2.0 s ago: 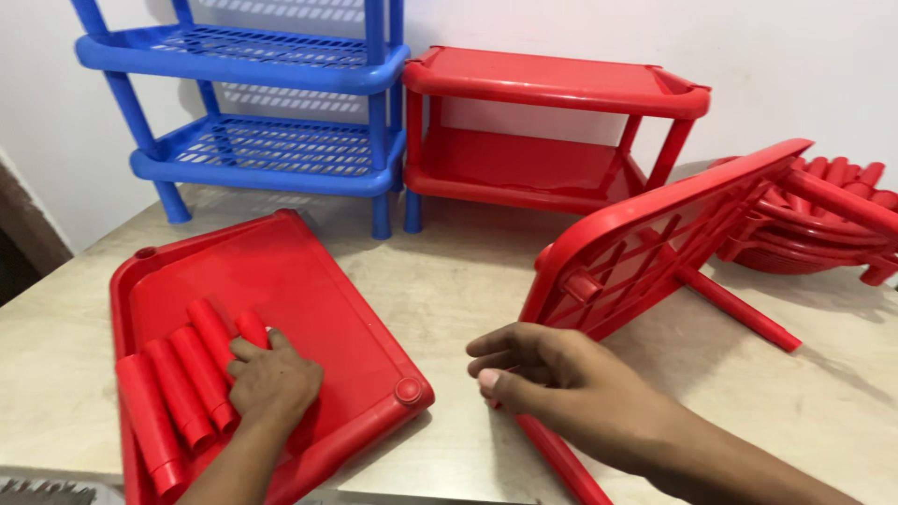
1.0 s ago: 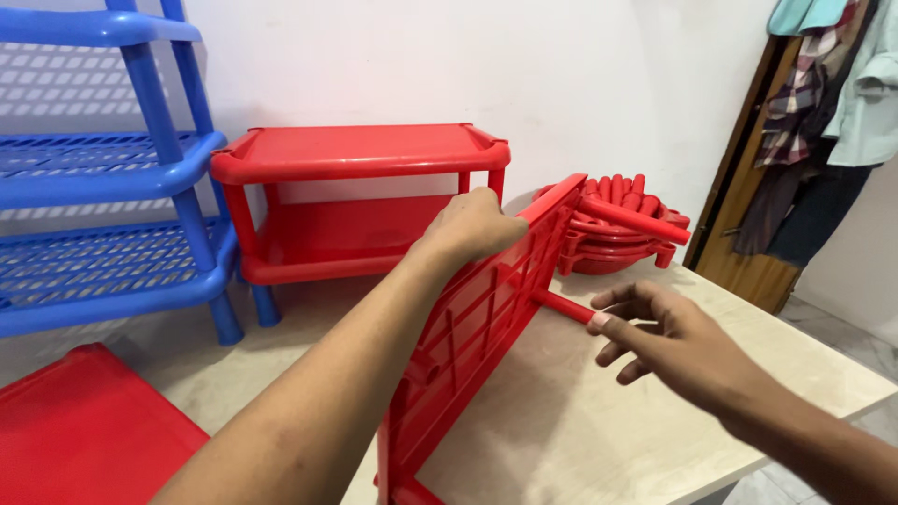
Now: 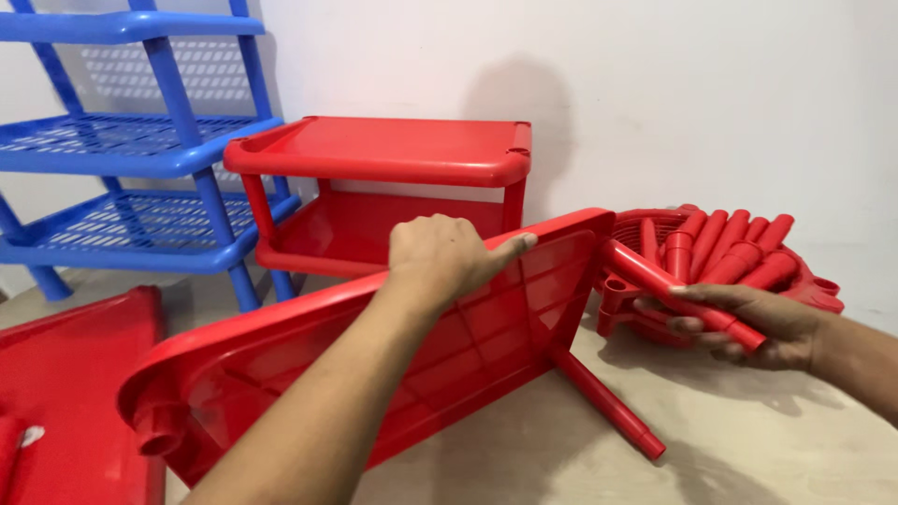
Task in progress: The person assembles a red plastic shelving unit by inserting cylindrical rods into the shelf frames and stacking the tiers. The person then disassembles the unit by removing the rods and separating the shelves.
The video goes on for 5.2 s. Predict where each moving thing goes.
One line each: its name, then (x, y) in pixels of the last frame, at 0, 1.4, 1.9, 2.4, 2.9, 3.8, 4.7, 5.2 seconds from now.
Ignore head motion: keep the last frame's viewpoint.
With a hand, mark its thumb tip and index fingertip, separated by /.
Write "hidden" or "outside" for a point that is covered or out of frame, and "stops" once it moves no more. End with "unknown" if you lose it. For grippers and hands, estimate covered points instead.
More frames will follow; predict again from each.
red rectangular shelf with ribbed underside: (407, 351) (407, 384) (407, 384) (407, 384) (407, 384) (423, 278) (494, 241) (504, 244)
red plastic rod: (683, 296) (631, 236) outside (22, 492) (6, 499) stops
red plastic rod: (609, 404) (609, 404) (609, 404) (609, 404) (609, 404) (700, 280) (776, 22) (779, 36)
red plastic rod: outside outside outside outside outside outside (679, 434) (661, 425)
left hand: (533, 245)/(453, 278) (577, 215)/(506, 201) (10, 226)/(36, 261) (85, 489)/(38, 458) (252, 267)/(232, 278) (438, 186)/(396, 204) (274, 332)/(279, 274) outside/(478, 28)
right hand: (676, 286)/(652, 305) (618, 276)/(607, 235) (350, 242)/(348, 224) (342, 264)/(355, 238) (603, 255)/(611, 237) (682, 263)/(672, 296) outside/(693, 38) (732, 2)/(677, 41)

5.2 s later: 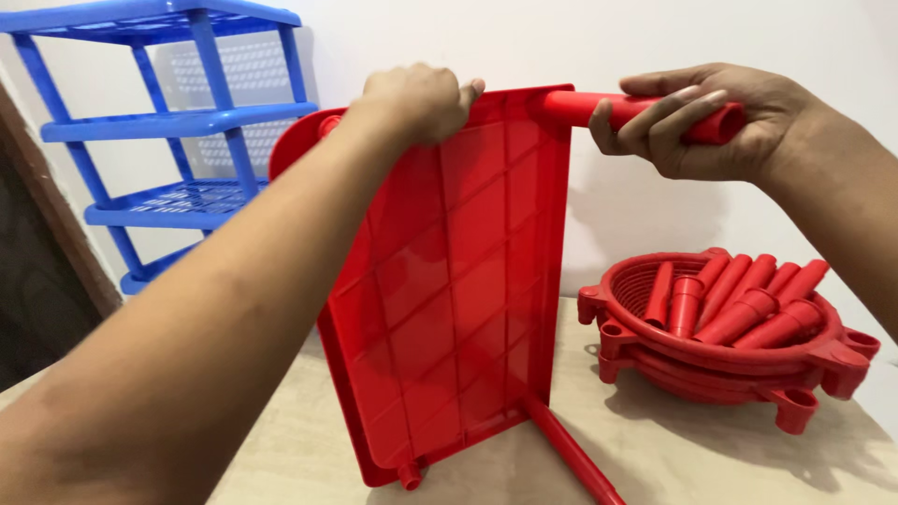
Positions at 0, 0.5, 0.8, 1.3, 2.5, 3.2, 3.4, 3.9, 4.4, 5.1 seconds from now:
red rectangular shelf with ribbed underside: (442, 281) (442, 280) (444, 281) (435, 280) (443, 276) (462, 289) (467, 290) (442, 291) (407, 281) (407, 326)
red plastic rod: (643, 115) (636, 132) (647, 114) (645, 137) (202, 415) (135, 457) (134, 452) (129, 437) stops
red plastic rod: (575, 454) (577, 441) (571, 437) (579, 447) (543, 427) (558, 468) (559, 466) (526, 455) (576, 470) (708, 339)
left hand: (487, 76)/(445, 108) (486, 73)/(436, 112) (488, 76)/(439, 109) (481, 78)/(432, 116) (224, 387)/(230, 386) (170, 461)/(128, 438) (206, 414)/(170, 400) (407, 244)/(416, 249) (333, 250)/(347, 241) (322, 401)/(334, 445)
right hand: (640, 82)/(612, 112) (620, 147)/(610, 100) (611, 93)/(606, 87) (632, 119)/(641, 91) (336, 393)/(422, 309) (402, 380)/(459, 332) (403, 386)/(461, 338) (394, 400)/(463, 350) (599, 434)/(645, 421) (669, 338)/(700, 346)

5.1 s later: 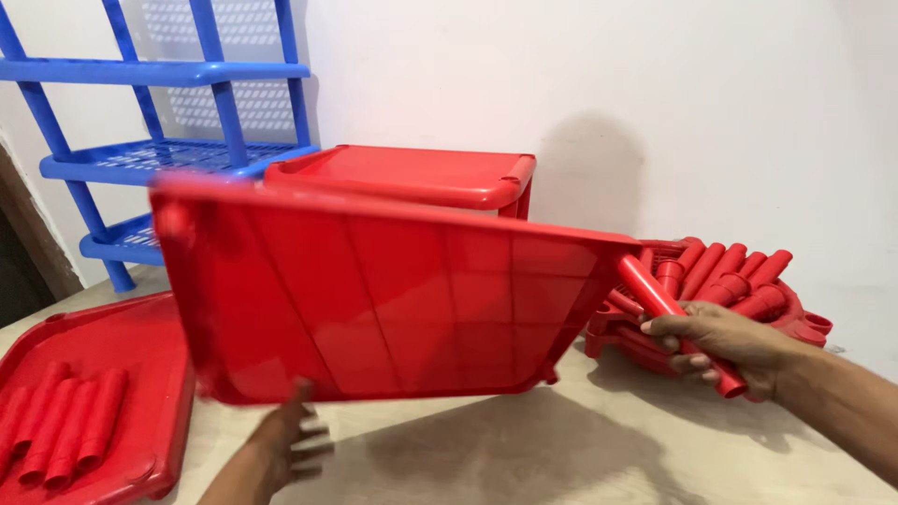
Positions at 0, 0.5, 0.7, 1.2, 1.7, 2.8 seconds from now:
red rectangular shelf with ribbed underside: (393, 302) (398, 339) (395, 333) stops
red plastic rod: (681, 324) (648, 314) (640, 298) (629, 299) (641, 297) (611, 287)
left hand: (305, 373)/(316, 415) (464, 235)/(429, 226) (457, 233)/(401, 262) (463, 241)/(394, 266) (465, 242)/(398, 267) (462, 216)/(421, 243)
right hand: (644, 322)/(672, 331) (619, 303)/(626, 308) (642, 294)/(620, 300) (614, 311)/(615, 308) (640, 276)/(624, 304) (607, 328)/(626, 285)

